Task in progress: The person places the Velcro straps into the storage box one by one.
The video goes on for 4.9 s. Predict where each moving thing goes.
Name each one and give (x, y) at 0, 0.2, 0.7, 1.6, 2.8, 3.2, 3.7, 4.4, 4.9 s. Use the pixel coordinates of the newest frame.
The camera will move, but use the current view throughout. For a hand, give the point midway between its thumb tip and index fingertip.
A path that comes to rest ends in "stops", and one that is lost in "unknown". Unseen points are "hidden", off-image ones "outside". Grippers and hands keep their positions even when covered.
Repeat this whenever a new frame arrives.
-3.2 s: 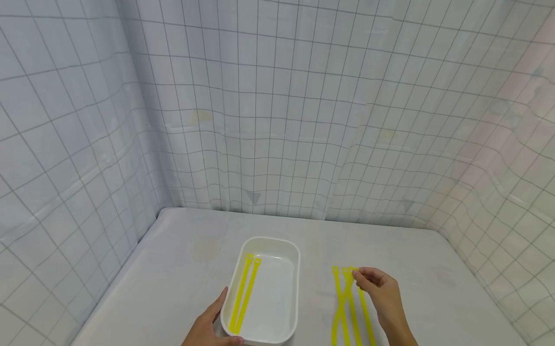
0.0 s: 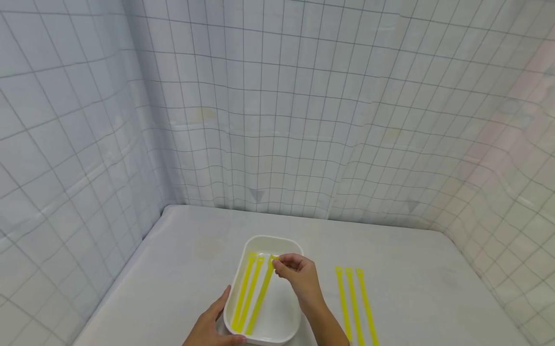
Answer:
right hand: (265, 261) (266, 260) (266, 257) (262, 257) (262, 260) (262, 259) (262, 257) (272, 245) (294, 246)

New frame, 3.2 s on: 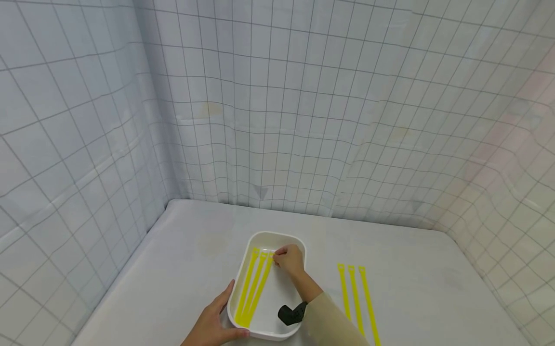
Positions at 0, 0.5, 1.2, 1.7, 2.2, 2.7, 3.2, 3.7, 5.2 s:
right hand: (266, 256) (266, 253) (276, 242) (299, 243) (323, 249) (332, 256) (336, 259) (333, 264) (334, 268)

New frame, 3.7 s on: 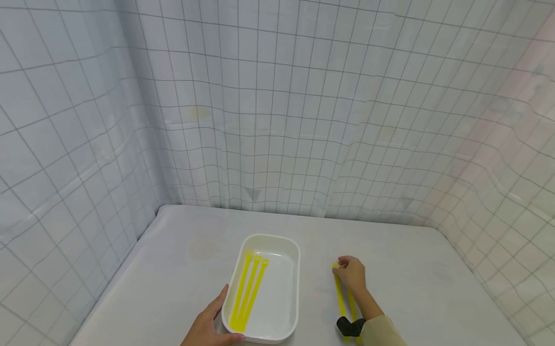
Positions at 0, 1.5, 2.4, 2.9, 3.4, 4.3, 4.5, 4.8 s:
right hand: (327, 264) (328, 268) (332, 267) (334, 265) (337, 265) (343, 265) (345, 265) (350, 268)

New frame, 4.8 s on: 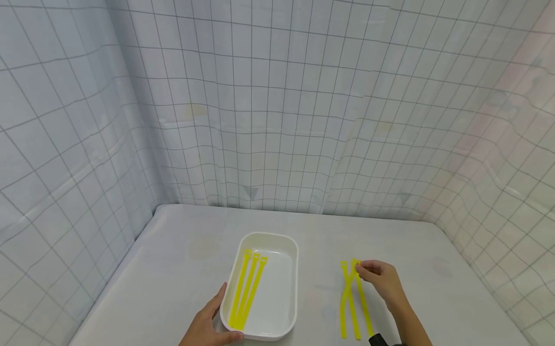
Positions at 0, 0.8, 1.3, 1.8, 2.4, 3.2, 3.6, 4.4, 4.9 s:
yellow Velcro strap: (344, 296) (354, 302) (355, 303) (346, 268) (288, 275) (265, 292) (265, 295) (262, 292) (260, 292)
right hand: (348, 264) (359, 272) (362, 273) (352, 247) (295, 249) (270, 266) (269, 264) (262, 258) (262, 260)

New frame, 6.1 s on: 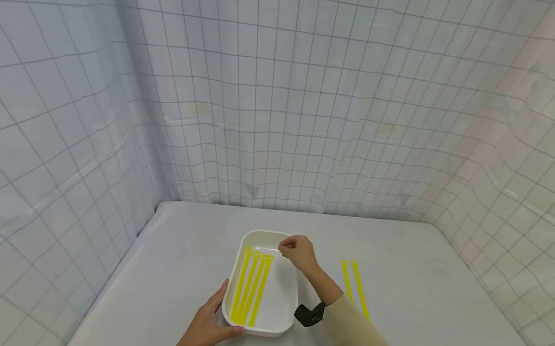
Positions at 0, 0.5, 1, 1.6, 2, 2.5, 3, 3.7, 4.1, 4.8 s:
right hand: (272, 246) (308, 246) (327, 254) (339, 257) (337, 259) (335, 261) (336, 263) (343, 262) (344, 261) (354, 260)

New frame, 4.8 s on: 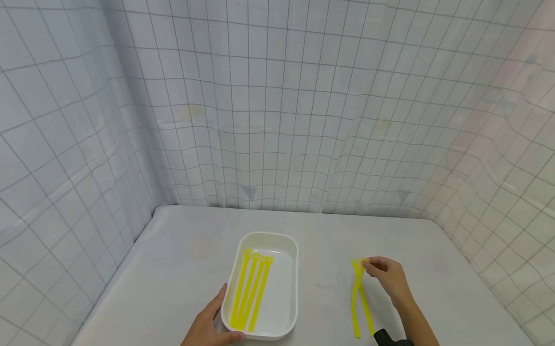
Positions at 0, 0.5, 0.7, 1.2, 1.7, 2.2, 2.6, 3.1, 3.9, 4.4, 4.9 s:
yellow Velcro strap: (354, 297) (357, 297) (359, 297) (362, 298) (366, 300) (361, 281) (320, 265) (285, 288) (274, 294) stops
right hand: (354, 260) (359, 263) (361, 264) (366, 265) (370, 267) (369, 251) (332, 235) (290, 256) (276, 261) (274, 256) (270, 255)

